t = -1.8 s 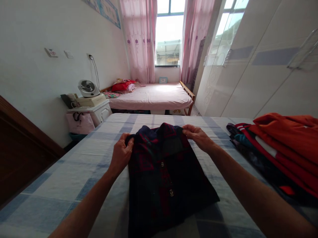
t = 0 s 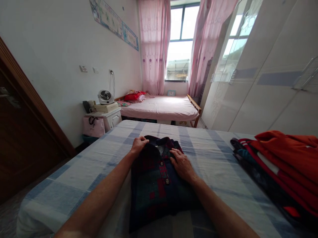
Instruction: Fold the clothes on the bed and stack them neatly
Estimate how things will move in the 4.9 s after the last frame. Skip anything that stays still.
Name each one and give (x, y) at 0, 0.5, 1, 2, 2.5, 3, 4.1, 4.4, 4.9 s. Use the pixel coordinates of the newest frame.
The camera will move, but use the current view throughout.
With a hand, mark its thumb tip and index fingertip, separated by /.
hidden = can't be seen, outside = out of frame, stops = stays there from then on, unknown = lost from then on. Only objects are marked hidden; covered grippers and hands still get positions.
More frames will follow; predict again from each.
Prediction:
dark plaid button shirt: (161, 178) (161, 179) (161, 179) (163, 181) (227, 156) (317, 121) outside stops
left hand: (149, 138)/(148, 138) (147, 137)/(147, 138) (143, 135)/(143, 135) (134, 197)/(131, 188) unknown
right hand: (171, 158)/(169, 152) (172, 158)/(169, 152) (172, 158)/(169, 152) (182, 161)/(181, 166) unknown

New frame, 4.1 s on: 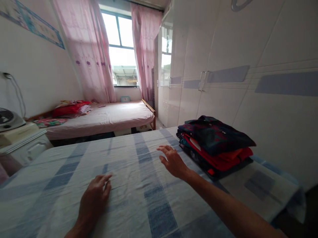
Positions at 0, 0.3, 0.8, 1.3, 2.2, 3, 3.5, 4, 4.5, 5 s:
dark plaid button shirt: (215, 134) (215, 134) (215, 134) (215, 134) (215, 134) (215, 134) (210, 133) (180, 151) (137, 177) (138, 179)
left hand: (111, 181)/(113, 176) (113, 183)/(115, 175) (112, 183)/(114, 175) (112, 183)/(113, 176) (112, 183)/(113, 175) (112, 183)/(114, 176) (112, 184)/(114, 176) (115, 180)/(119, 172) (129, 192)/(128, 172) (132, 185)/(133, 180)
right hand: (162, 156)/(157, 149) (154, 165)/(152, 159) (155, 166)/(153, 159) (155, 166)/(153, 160) (155, 166)/(153, 160) (227, 141)/(233, 134) (230, 138)/(234, 139) unknown

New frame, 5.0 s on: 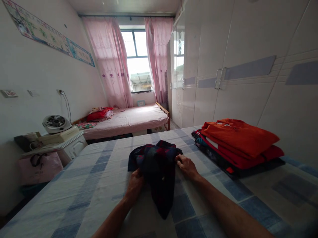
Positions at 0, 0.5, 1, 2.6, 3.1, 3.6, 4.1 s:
dark plaid button shirt: (158, 171) (145, 147) (98, 163) (92, 169) stops
orange shirt: (239, 137) (239, 137) (239, 137) (239, 137) (239, 137) (215, 139) (184, 142)
left hand: (154, 173)/(154, 170) (126, 132)/(124, 132) (79, 131)/(74, 142) unknown
right hand: (178, 161)/(175, 161) (179, 162)/(175, 162) (178, 161)/(175, 162) (178, 161)/(175, 161) (239, 133)/(244, 130) unknown

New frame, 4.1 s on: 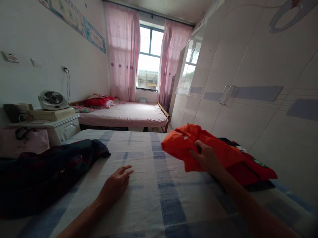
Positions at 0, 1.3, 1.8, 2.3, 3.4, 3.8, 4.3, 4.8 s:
orange shirt: (194, 147) (159, 173) (118, 139) (67, 190) (67, 172) (66, 166) stops
red and navy track jacket: (248, 169) (248, 169) (248, 169) (248, 169) (248, 169) (248, 169) (244, 161) (234, 152)
left hand: (128, 176)/(134, 172) (146, 179)/(137, 178) (113, 113)/(113, 110) (123, 166)/(117, 167) unknown
right hand: (190, 150)/(194, 151) (207, 155)/(202, 153) (203, 154)/(198, 154) (195, 156)/(191, 156) (188, 160)/(185, 160) (211, 148)/(209, 145) (224, 154)/(225, 147) (188, 143)/(189, 147)

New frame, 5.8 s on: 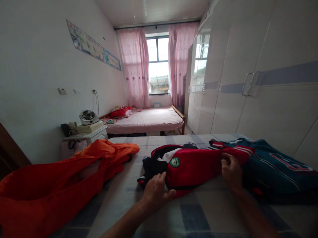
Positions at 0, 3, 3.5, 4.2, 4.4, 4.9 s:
red and navy track jacket: (191, 167) (76, 184) (84, 177) stops
teal varsity jacket: (276, 167) (276, 167) (276, 167) (276, 167) (276, 167) (247, 163)
left hand: (174, 193)/(168, 177) (104, 162)/(105, 154) (114, 195)/(117, 199) (154, 177)/(156, 174) stops
right hand: (224, 159)/(223, 154) (205, 170)/(200, 168) (205, 170)/(200, 169) (257, 163)/(259, 168) (257, 161)/(265, 165) (258, 157)/(265, 158)

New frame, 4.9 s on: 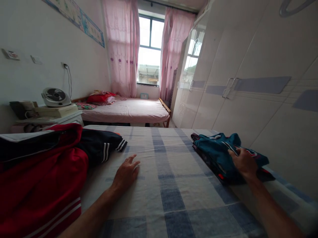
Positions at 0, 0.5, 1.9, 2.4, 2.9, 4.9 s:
teal varsity jacket: (229, 152) (158, 149) (152, 151) (145, 163) (138, 176) hidden
left hand: (135, 167)/(140, 163) (132, 159)/(131, 147) (148, 129)/(142, 133) unknown
right hand: (227, 149)/(232, 149) (163, 142)/(165, 143) (201, 151)/(198, 149) (198, 152)/(195, 151) (196, 153)/(193, 152) (194, 155)/(191, 154)

